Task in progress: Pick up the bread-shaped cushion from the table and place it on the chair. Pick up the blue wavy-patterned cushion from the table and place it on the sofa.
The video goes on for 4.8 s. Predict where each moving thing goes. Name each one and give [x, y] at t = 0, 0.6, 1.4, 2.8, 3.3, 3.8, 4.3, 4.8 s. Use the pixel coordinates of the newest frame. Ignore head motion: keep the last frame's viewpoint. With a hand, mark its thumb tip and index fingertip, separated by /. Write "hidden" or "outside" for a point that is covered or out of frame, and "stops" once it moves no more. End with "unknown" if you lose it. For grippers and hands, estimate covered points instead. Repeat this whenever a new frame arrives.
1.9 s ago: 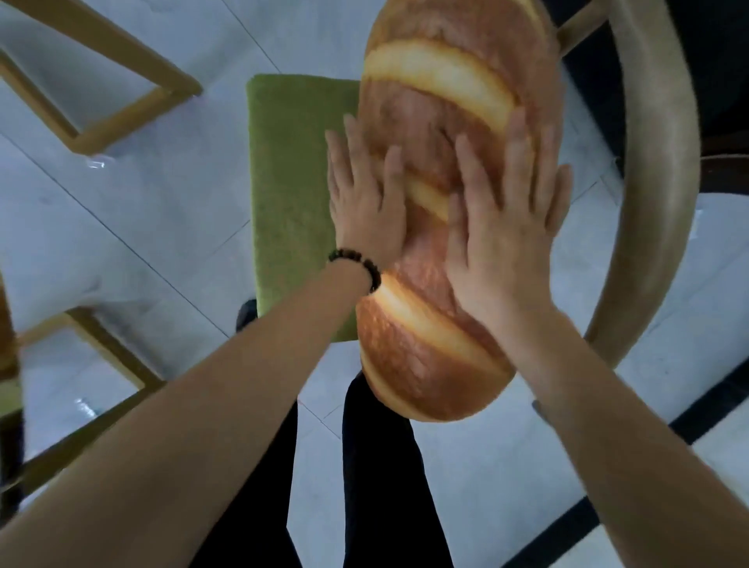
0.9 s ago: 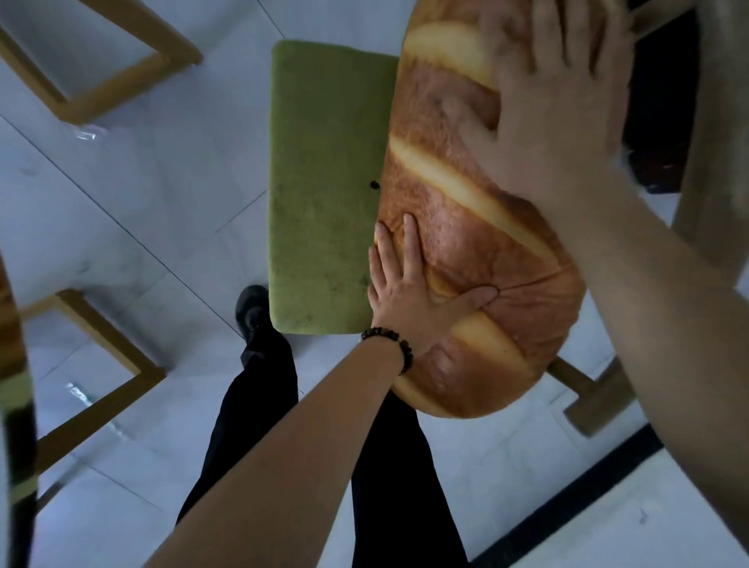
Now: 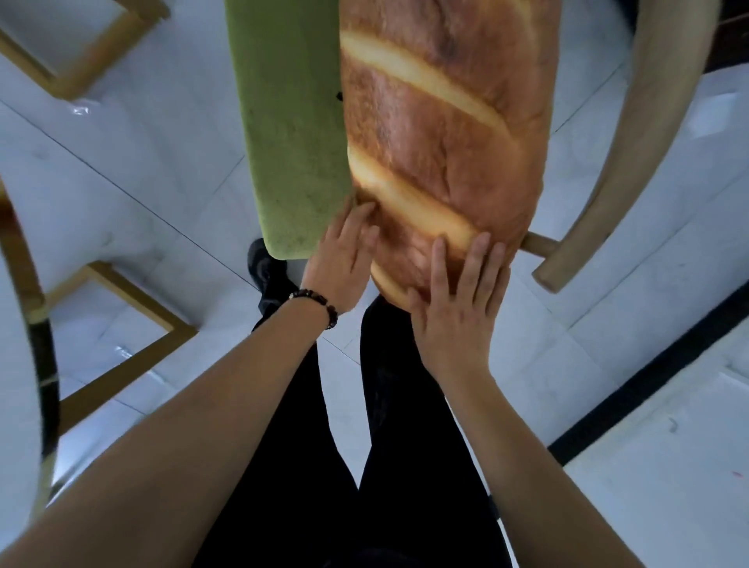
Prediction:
bread-shaped cushion: [445, 117] [451, 95] [432, 157] stops
left hand: [377, 226]/[366, 194] [397, 209]/[370, 165] unknown

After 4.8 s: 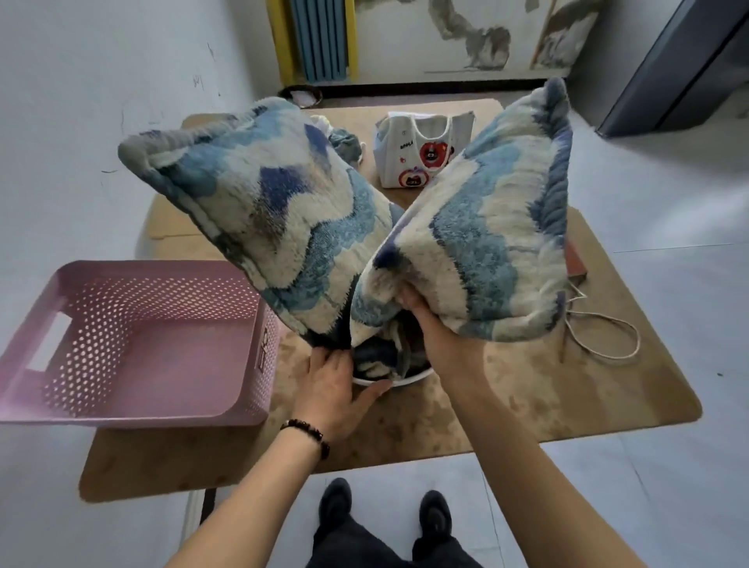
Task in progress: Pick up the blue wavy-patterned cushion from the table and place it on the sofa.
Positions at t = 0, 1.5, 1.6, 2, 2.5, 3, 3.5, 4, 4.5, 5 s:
blue wavy-patterned cushion: [480, 234] outside outside hidden hidden hidden hidden hidden hidden hidden
left hand: [387, 376]/[355, 364] [420, 318]/[418, 317] [494, 310]/[493, 288] unknown
right hand: [404, 288]/[437, 264] outside outside unknown

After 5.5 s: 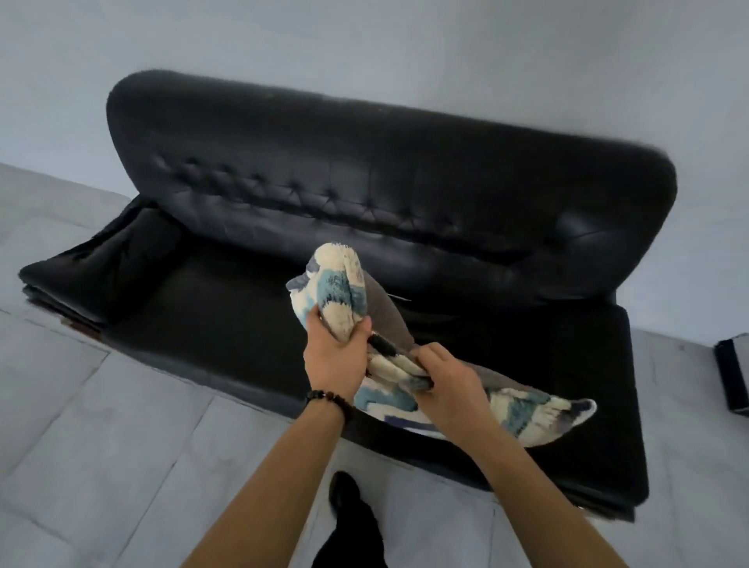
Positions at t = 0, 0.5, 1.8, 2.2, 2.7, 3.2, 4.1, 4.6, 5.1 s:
blue wavy-patterned cushion: [404, 363] [394, 299] [395, 292] [398, 280] [400, 279] [401, 281] [404, 273] [400, 277] [399, 281]
left hand: [370, 318]/[328, 307] [344, 250]/[329, 248] [372, 259]/[368, 252] [376, 251]/[367, 239] [379, 278]/[376, 253] [377, 279]/[374, 256] [382, 257]/[378, 241] [366, 272]/[347, 263] [355, 291]/[335, 291]
right hand: [406, 387]/[402, 364] [442, 358]/[460, 327] [434, 284]/[440, 275] [430, 273]/[442, 262] [425, 311]/[438, 286] [434, 334]/[422, 307] [394, 279]/[401, 255] [384, 313]/[385, 293] [418, 315]/[456, 316]

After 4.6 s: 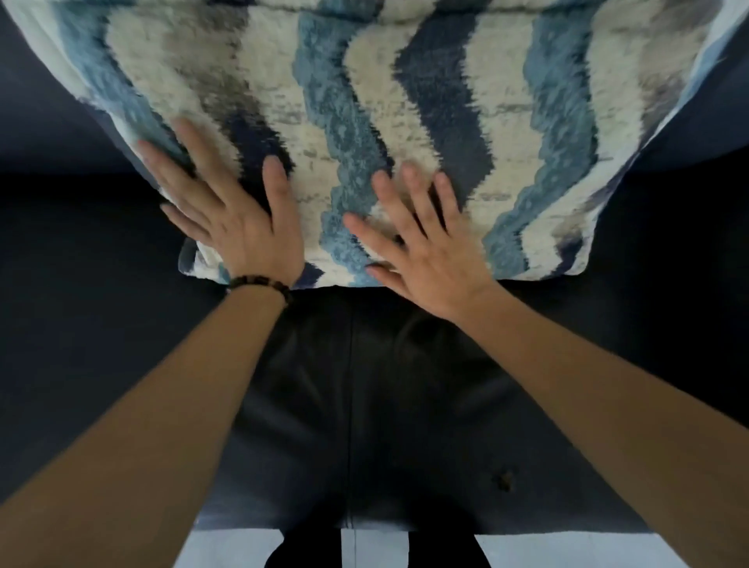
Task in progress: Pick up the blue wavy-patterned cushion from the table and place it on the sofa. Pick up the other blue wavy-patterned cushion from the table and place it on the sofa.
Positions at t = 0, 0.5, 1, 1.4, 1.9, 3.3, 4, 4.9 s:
blue wavy-patterned cushion: [386, 129] [382, 142] [408, 141] stops
left hand: [267, 156]/[183, 137] [263, 220]/[208, 231] [312, 404]/[281, 329] unknown
right hand: [371, 259]/[357, 202] [463, 233]/[570, 205] [539, 370]/[604, 290] unknown

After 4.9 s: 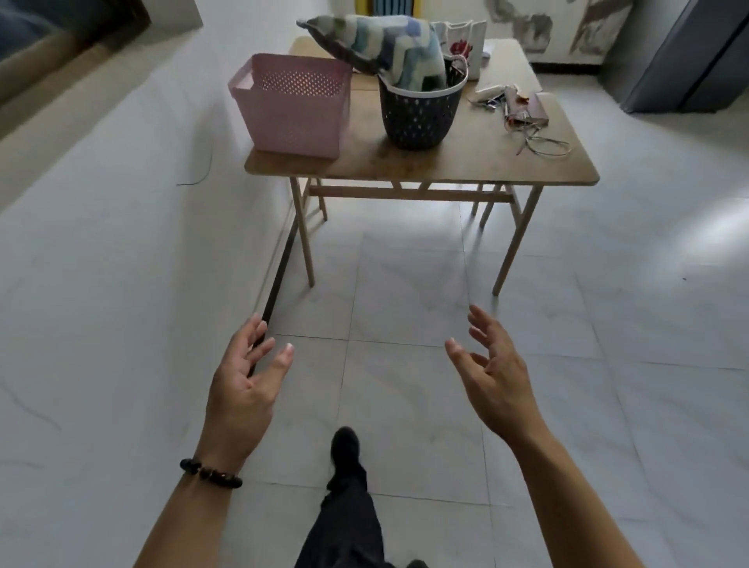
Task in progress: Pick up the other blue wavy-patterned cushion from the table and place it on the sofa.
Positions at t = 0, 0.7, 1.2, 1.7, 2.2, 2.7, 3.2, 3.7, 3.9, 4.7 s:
blue wavy-patterned cushion: [384, 49] [384, 49] [379, 57] [392, 17] outside outside outside hidden hidden hidden
left hand: [285, 349]/[258, 313] [358, 100]/[347, 89] [380, 36]/[373, 66] outside outside outside/[548, 6] outside unknown
right hand: [448, 343]/[471, 303] [429, 115]/[447, 101] [416, 20]/[443, 18] outside outside [498, 109]/[540, 116] outside unknown

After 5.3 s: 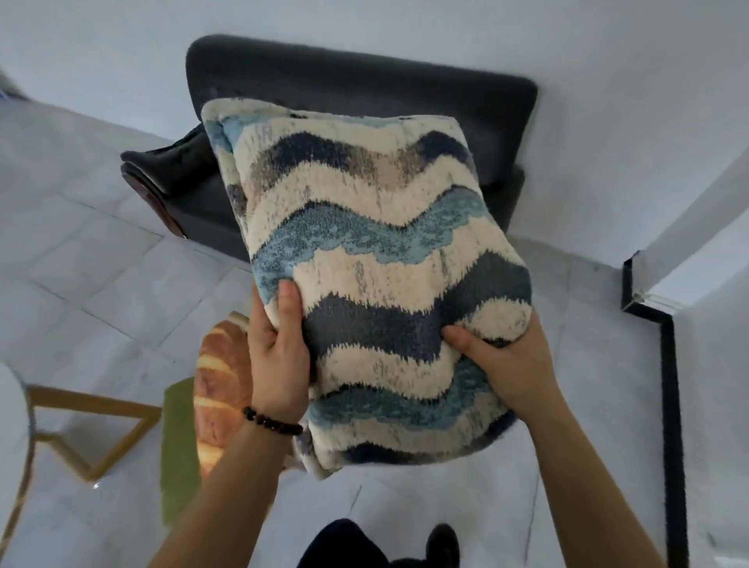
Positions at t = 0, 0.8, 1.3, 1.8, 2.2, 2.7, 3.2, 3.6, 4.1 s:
blue wavy-patterned cushion: [374, 281] [256, 74] [198, 29] [204, 66] [220, 92] [244, 131] [258, 145] [261, 143] [259, 133]
left hand: [285, 280]/[287, 260] [212, 61]/[213, 78] [170, 14]/[169, 38] [185, 83]/[169, 80] [212, 75]/[223, 80] [238, 119]/[232, 121] [252, 130]/[249, 128] [256, 118]/[254, 116] [253, 118]/[248, 113]
right hand: [449, 331]/[482, 284] [299, 99]/[314, 81] [234, 58]/[249, 49] [213, 78]/[218, 66] [229, 103]/[231, 91] [256, 144]/[260, 132] [266, 137]/[282, 134] [279, 132]/[287, 134] [274, 125]/[283, 128]

